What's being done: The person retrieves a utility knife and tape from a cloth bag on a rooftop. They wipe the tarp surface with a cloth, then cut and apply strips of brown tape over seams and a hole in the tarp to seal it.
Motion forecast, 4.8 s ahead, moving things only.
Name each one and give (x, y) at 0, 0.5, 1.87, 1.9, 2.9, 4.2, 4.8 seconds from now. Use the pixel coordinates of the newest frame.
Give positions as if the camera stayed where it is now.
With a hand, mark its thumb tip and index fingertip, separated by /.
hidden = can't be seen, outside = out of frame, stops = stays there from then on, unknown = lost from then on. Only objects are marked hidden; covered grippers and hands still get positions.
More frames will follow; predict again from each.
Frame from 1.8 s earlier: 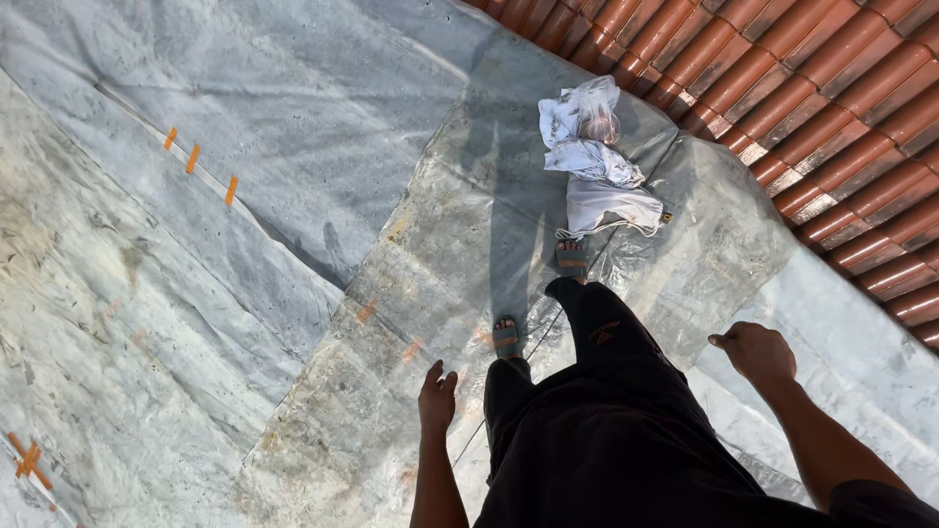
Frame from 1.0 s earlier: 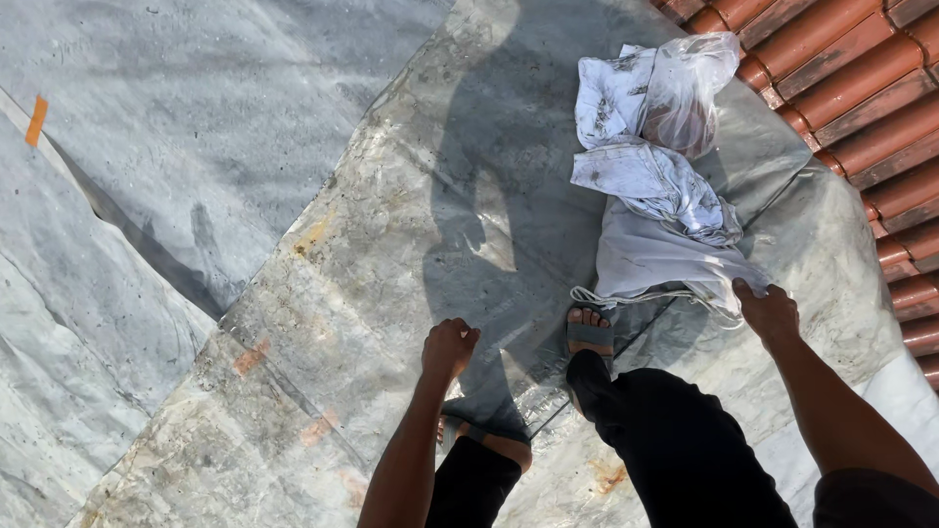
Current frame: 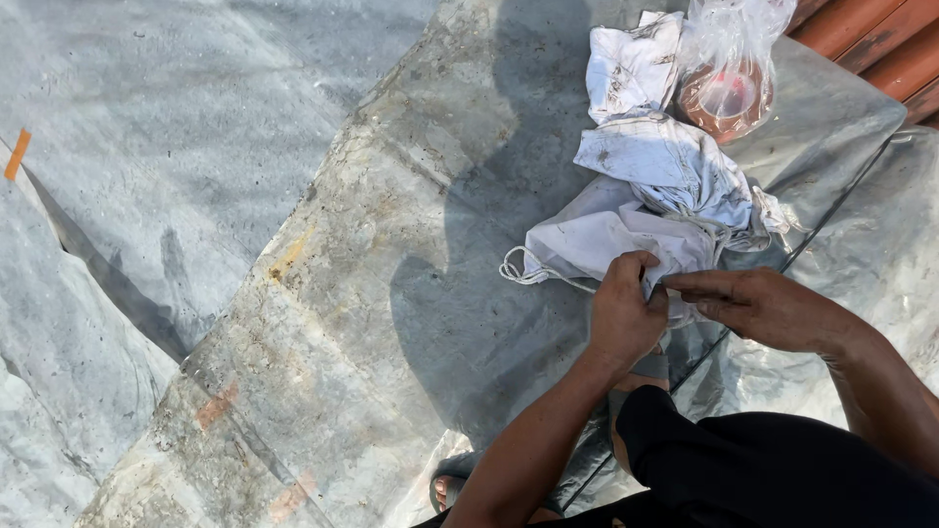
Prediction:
white drawstring cloth bag: (616, 246) (634, 242) (634, 219) (634, 215) (626, 234) (591, 222) (608, 198)
left hand: (665, 291)/(649, 253) (627, 280)/(635, 211) (670, 284)/(680, 255) (669, 293)/(678, 253) (688, 331)/(710, 281) (532, 265)/(561, 188) (618, 287)/(638, 202)
right hand: (697, 310)/(680, 277) (721, 268)/(714, 224) (675, 290)/(691, 236) (678, 283)/(693, 234) (630, 267)/(609, 229) (761, 230)/(775, 191) (625, 259)/(619, 232)

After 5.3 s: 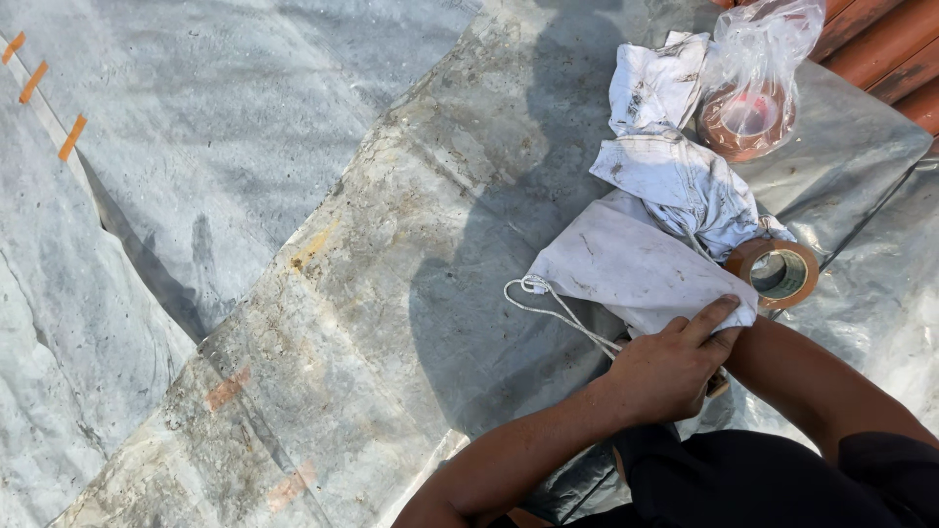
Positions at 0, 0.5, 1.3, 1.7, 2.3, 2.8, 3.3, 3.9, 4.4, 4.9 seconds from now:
white drawstring cloth bag: (643, 268) (623, 263) (622, 312) stops
brown packing tape roll: (773, 273) (773, 273) (773, 273) (773, 273) (773, 273) (773, 273) (773, 273) (773, 273) (608, 305) (355, 355)
dark utility knife: hidden hidden (657, 256) (555, 233) (538, 236) (572, 173) (508, 221) (679, 233) (494, 212) (478, 240)
stained white rag: (672, 161) (672, 161) (672, 161) (682, 139) (784, 241) (442, 342) (558, 267) (628, 264) (531, 275) (405, 319)
left hand: (699, 374)/(732, 316) (660, 354)/(694, 298) (661, 297)/(641, 269) (571, 244)/(570, 254) (575, 251)/(564, 262) (559, 196)/(541, 193) (532, 216)/(544, 214) (661, 249)/(642, 237) (521, 200)/(518, 186) (499, 255)/(531, 234)
right hand: (616, 285)/(607, 262) (620, 306)/(614, 290) (720, 201)/(712, 193) (745, 176)/(736, 181) (855, 210)/(854, 193) (509, 384)/(474, 351) (640, 232)/(616, 223) (599, 240)/(576, 214) unknown

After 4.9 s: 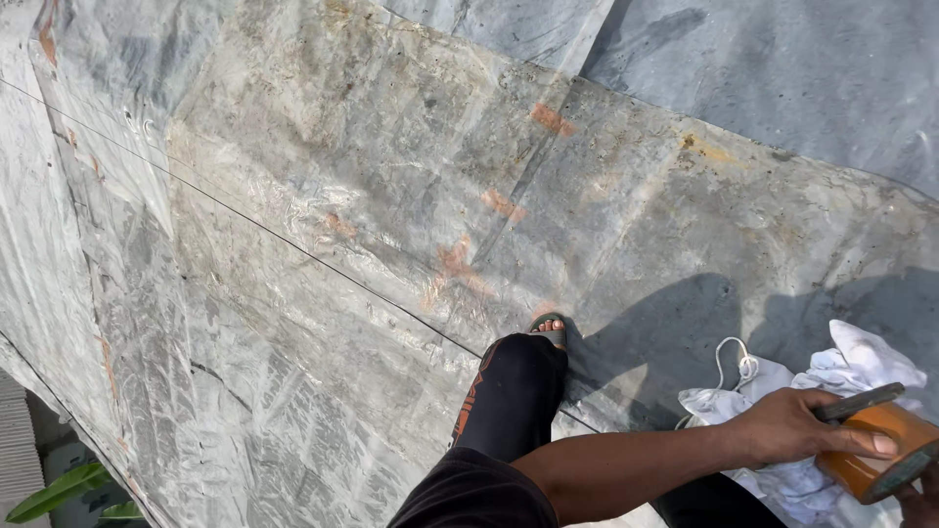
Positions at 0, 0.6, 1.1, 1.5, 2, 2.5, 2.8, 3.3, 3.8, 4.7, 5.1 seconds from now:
brown packing tape roll: (883, 452) outside hidden hidden outside outside outside outside outside outside outside
dark utility knife: (858, 402) (580, 390) (485, 476) outside outside outside outside outside (18, 439) outside outside
stained white rag: (836, 411) (695, 370) (505, 490) outside outside outside outside (3, 504) (21, 406) outside outside
left hand: (877, 443)/(864, 432) (609, 414)/(676, 412) (509, 523)/(563, 447) outside outside outside outside outside/(44, 498) (10, 425)/(49, 402) outside outside

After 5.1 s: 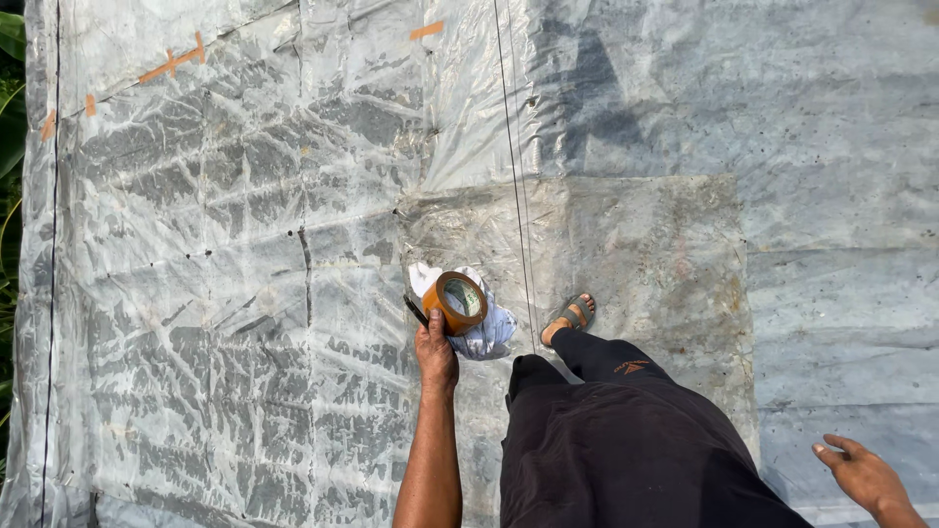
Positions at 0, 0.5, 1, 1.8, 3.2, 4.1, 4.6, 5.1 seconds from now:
brown packing tape roll: (455, 302) (465, 214) (565, 61) (711, 115) (622, 135) (649, 194) stops
dark utility knife: (417, 312) (422, 213) (529, 39) (690, 62) (613, 123) (636, 209) stops
stained white rag: (472, 323) (482, 237) (570, 61) (698, 144) (712, 209) (705, 215) (703, 212) (715, 211)
left hand: (433, 312)/(445, 302) (441, 215)/(455, 212) (548, 52)/(554, 59) (702, 70)/(698, 107) (618, 135)/(613, 138) (631, 201)/(644, 192) (635, 210)/(646, 191) (635, 210)/(646, 191)
right hand: (803, 435)/(824, 430) (730, 397)/(743, 392) (680, 226)/(695, 225) (630, 155)/(680, 168) (727, 199)/(725, 210) (688, 203)/(712, 205) (694, 201)/(714, 203) (706, 200)/(727, 204)

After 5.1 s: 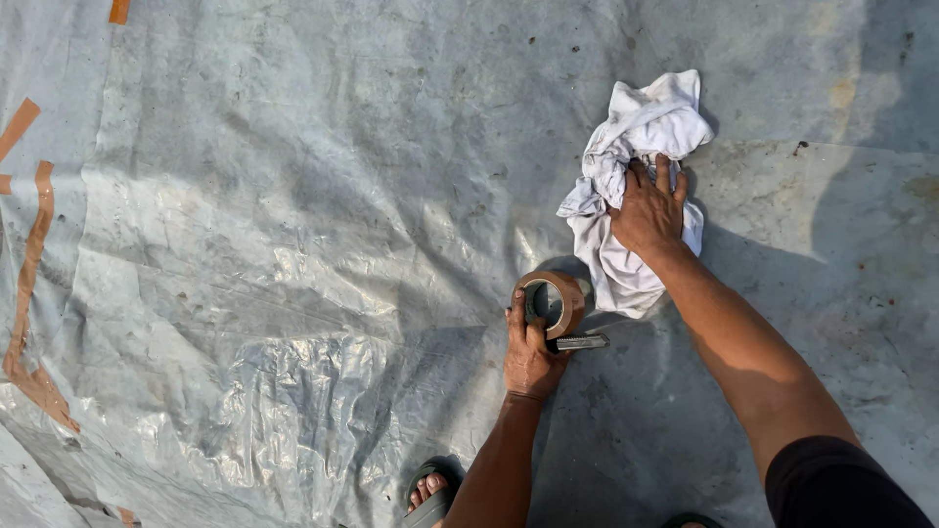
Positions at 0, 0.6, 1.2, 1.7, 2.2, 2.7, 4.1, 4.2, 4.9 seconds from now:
brown packing tape roll: (550, 302) (547, 304) (550, 305) (552, 305) (554, 304) (557, 303) (567, 298) (568, 296) (572, 291)
dark utility knife: (577, 343) (576, 343) (584, 343) (586, 343) (587, 342) (589, 341) (600, 336) stops
stained white rag: (634, 188) (656, 141) (752, 147) (675, 146) (637, 149) (654, 142) (599, 140) (629, 133) (686, 209)
left hand: (576, 343)/(542, 314) (576, 345)/(542, 317) (577, 349)/(545, 319) (581, 346)/(549, 319) (576, 349)/(551, 322) (583, 343)/(553, 316) (588, 346)/(564, 313) (589, 348)/(564, 314) (593, 339)/(569, 307)
right hand: (602, 202)/(625, 157) (612, 157)/(641, 117) (714, 158)/(745, 113) (629, 167)/(662, 127) (589, 164)/(622, 120) (674, 158)/(707, 117) (616, 160)/(631, 121) (642, 153)/(665, 112) (657, 260)/(667, 225)

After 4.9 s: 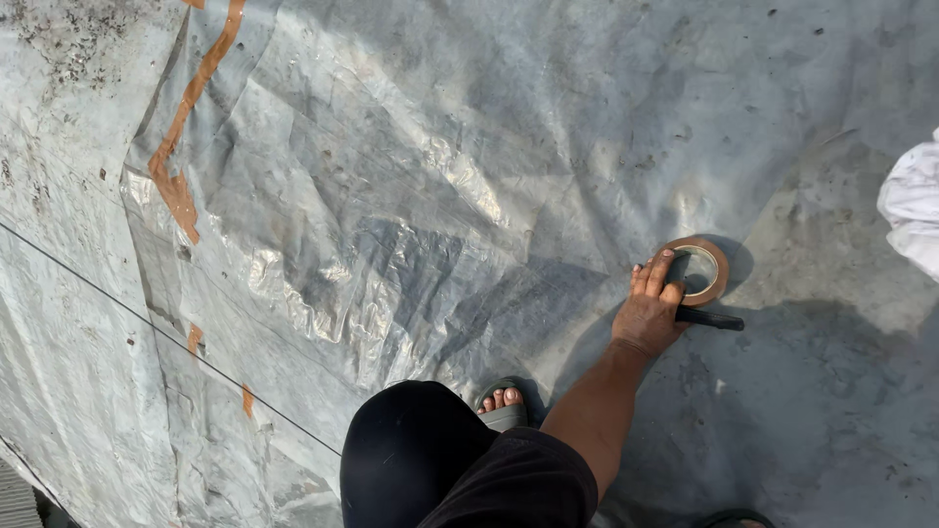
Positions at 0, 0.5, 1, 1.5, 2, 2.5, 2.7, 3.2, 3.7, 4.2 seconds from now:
brown packing tape roll: (693, 270) (697, 272) (731, 242) (816, 221) (830, 237) (875, 232) (899, 230) outside outside outside
dark utility knife: (709, 318) (718, 320) (727, 265) (788, 238) (891, 262) outside outside outside outside outside
stained white rag: (913, 205) outside stops
left hand: (695, 322)/(684, 284) (702, 319)/(688, 285) (751, 269)/(715, 258) (830, 239)/(825, 251) (807, 240)/(838, 249) unknown
right hand: (803, 266)/(827, 235) (831, 410)/(850, 376) (828, 342)/(843, 305) (832, 278)/(835, 228) (804, 274)/(809, 241) (795, 251)/(800, 229) outside outside outside outside

